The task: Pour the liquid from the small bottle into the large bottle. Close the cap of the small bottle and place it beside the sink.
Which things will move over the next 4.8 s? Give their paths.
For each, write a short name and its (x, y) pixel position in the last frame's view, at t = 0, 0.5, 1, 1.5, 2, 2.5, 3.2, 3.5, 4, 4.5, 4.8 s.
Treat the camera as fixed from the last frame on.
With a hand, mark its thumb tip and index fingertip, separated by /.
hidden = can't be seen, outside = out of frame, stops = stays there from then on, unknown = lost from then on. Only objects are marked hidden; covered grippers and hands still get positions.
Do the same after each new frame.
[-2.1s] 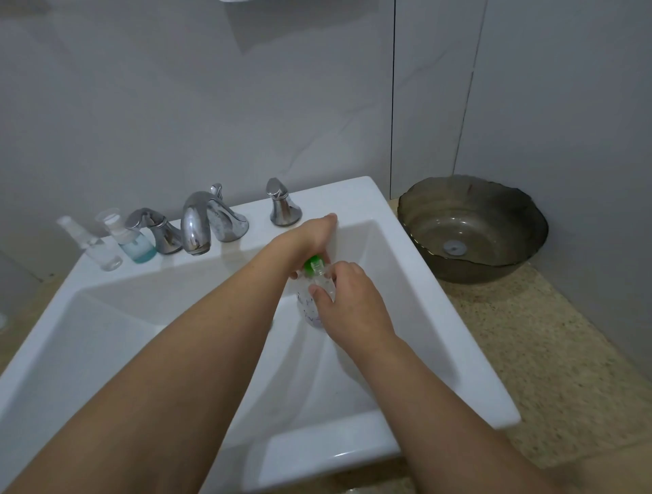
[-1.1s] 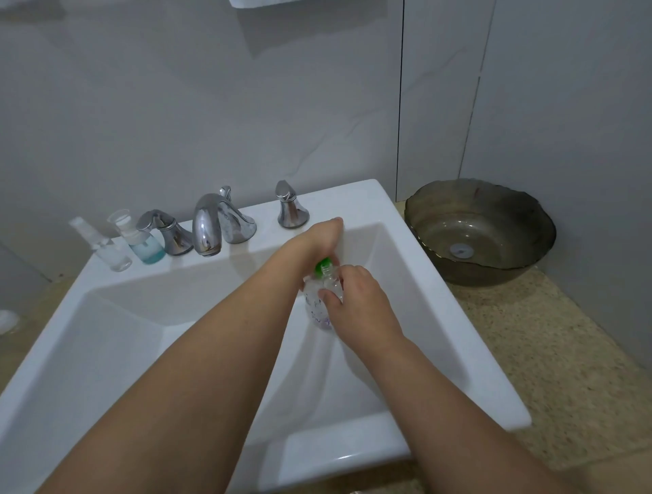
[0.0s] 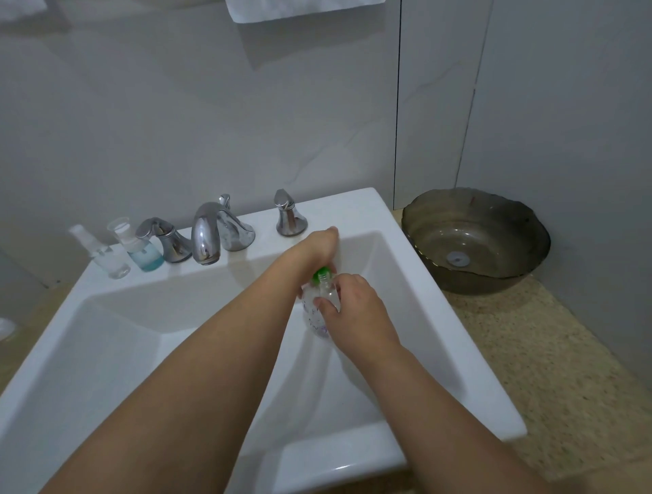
tiny clear bottle: (330, 287) (330, 287) (339, 294) (212, 353) (26, 408) (16, 430) (28, 427) (74, 429) (109, 425) (102, 439) (102, 439)
small white spray cap with tube: hidden hidden outside outside outside outside outside outside outside (49, 450) (48, 456)
left hand: (329, 233)/(335, 265) (330, 228)/(338, 271) (275, 242)/(300, 266) (147, 317)/(166, 338) outside outside outside outside (8, 405)/(16, 430) (39, 411)/(49, 449) (43, 435)/(50, 441)
right hand: (321, 292)/(330, 287) (321, 293)/(330, 288) (329, 302)/(341, 291) (195, 365)/(215, 345) (1, 427)/(31, 403) outside/(23, 425) (16, 443)/(31, 427) (63, 448)/(73, 429) (98, 442)/(113, 409) (96, 449)/(99, 421) (95, 450)/(95, 422)

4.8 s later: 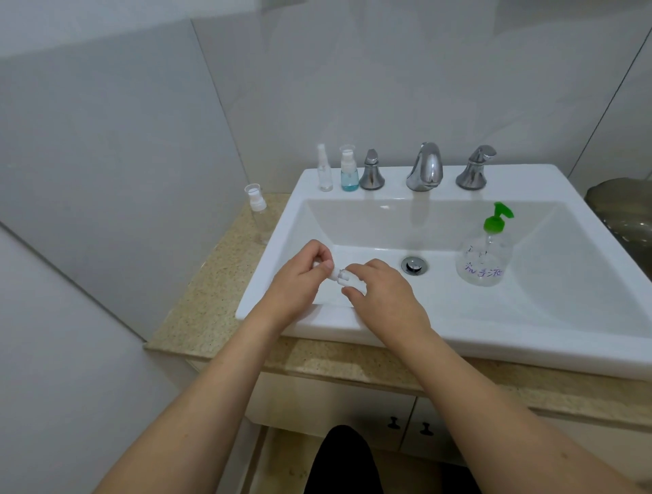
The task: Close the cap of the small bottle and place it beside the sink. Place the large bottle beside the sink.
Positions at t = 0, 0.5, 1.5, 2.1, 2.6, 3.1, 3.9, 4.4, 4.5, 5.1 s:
tiny clear bottle: (349, 279) (350, 281) (349, 281) (349, 279) (343, 272) (252, 217) (254, 255) (252, 251) (251, 251) (249, 247)
small white spray cap with tube: (332, 273) (334, 275) (333, 275) (334, 273) (316, 257) (241, 210) (248, 239) stops
left hand: (330, 261)/(329, 267) (334, 260)/(329, 271) (333, 262)/(330, 270) (333, 265)/(332, 268) (328, 253)/(327, 260) (245, 211)/(238, 224) (257, 245)/(247, 246) (276, 212)/(260, 198) (305, 213)/(287, 197) (467, 251)/(448, 228)
right hand: (348, 283)/(343, 269) (348, 284)/(342, 271) (347, 284)/(342, 273) (348, 282)/(344, 272) (343, 284)/(350, 254) (281, 239)/(291, 208) (282, 240)/(291, 214) (308, 225)/(319, 194) (328, 222)/(341, 193) (531, 254)/(536, 237)

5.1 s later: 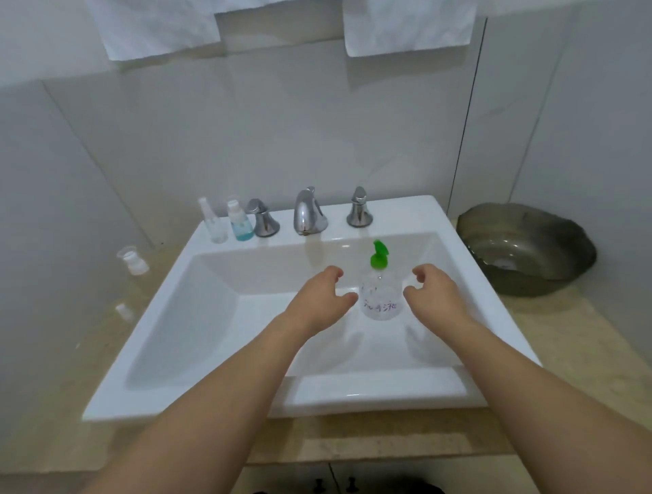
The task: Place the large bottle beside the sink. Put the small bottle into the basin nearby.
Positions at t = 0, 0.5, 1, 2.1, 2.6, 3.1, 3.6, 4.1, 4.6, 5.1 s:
large clear bottle with green pump: (381, 290) (383, 288) (405, 221) (416, 188) stops
slim clear spray bottle: (213, 222) (213, 222) (213, 222) (213, 222) (213, 222) (213, 222) (213, 222) (211, 222) (189, 162) (334, 117)
small bottle of blue liquid: (239, 221) (239, 221) (239, 221) (239, 221) (239, 221) (239, 221) (239, 221) (237, 218) (228, 163) (384, 123)
left hand: (354, 292)/(339, 269) (384, 302)/(370, 289) (413, 238)/(393, 229) (427, 191)/(400, 198) (337, 116)/(334, 114) (166, 134)/(161, 122) (201, 201)/(193, 188) (204, 205)/(206, 208) (187, 140)/(183, 144) (333, 86)/(325, 100)
right hand: (410, 288)/(416, 269) (410, 293)/(400, 290) (435, 220)/(423, 226) (452, 158)/(433, 173) (430, 93)/(450, 77) (256, 136)/(260, 110) (235, 203)/(238, 182) (230, 205)/(231, 197) (219, 149)/(225, 133) (374, 110)/(381, 88)

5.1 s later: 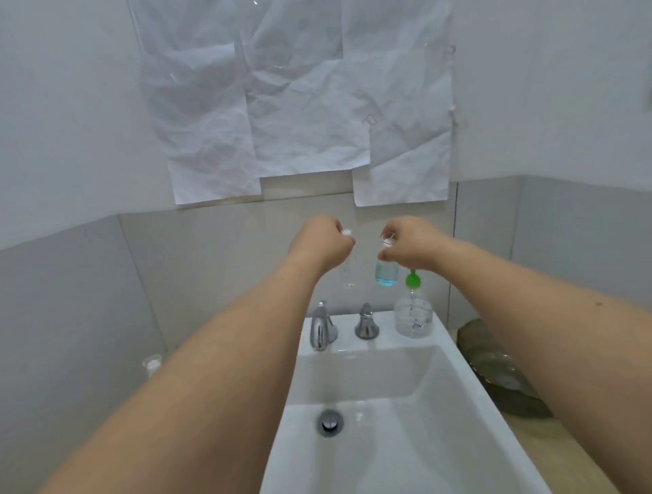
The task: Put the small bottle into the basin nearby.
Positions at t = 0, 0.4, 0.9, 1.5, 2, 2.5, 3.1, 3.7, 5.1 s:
tiny clear bottle: hidden hidden hidden hidden hidden hidden (174, 426) hidden (136, 443)
small white spray cap with tube: hidden hidden hidden hidden hidden hidden (168, 418) hidden (135, 418)
slim clear spray bottle: (348, 261) (461, 286) (497, 337) (493, 349) (495, 348) (496, 349) (503, 336) stops
small bottle of blue liquid: (387, 265) (502, 288) (523, 344) (522, 353) (522, 354) (524, 355) stops
clear bottle with white pump and clear cap: (154, 366) (154, 366) (154, 366) (154, 366) (154, 366) (154, 366) (154, 366) hidden (170, 385)
left hand: (347, 236)/(341, 245) (460, 264)/(452, 268) (494, 321)/(491, 323) (486, 327)/(479, 333) (486, 327)/(480, 331) (490, 325)/(478, 317) (440, 245)/(425, 226) (198, 232)/(190, 212) (143, 426)/(141, 422)
right hand: (378, 253)/(383, 235) (490, 276)/(492, 260) (516, 332)/(517, 324) (512, 336)/(513, 330) (512, 341)/(515, 336) (514, 335)/(518, 318) (476, 262)/(479, 238) (266, 252)/(268, 224) (157, 370)/(153, 356)

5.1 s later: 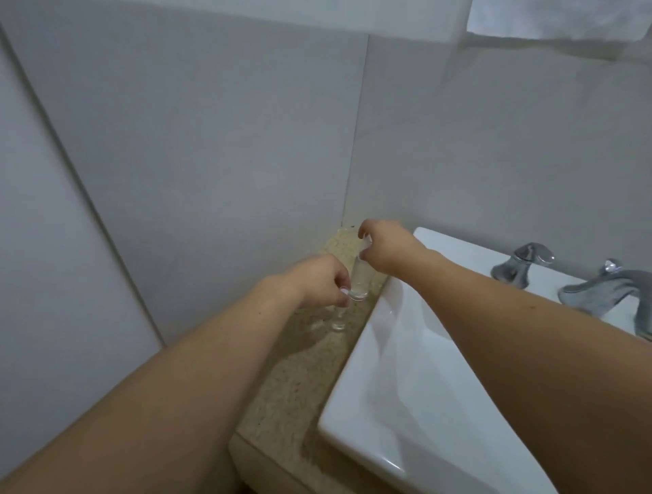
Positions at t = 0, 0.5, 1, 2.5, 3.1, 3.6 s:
tiny clear bottle: (339, 317) (354, 281) (614, 297) outside outside outside
small white spray cap with tube: (344, 292) (359, 253) (645, 247) hidden outside hidden
clear bottle with white pump and clear cap: (362, 269) (404, 240) outside outside outside outside
left hand: (344, 302)/(344, 298) (358, 260)/(355, 257) (606, 247)/(596, 241) outside outside outside
right hand: (366, 250)/(361, 232) (407, 213)/(407, 192) outside outside outside outside

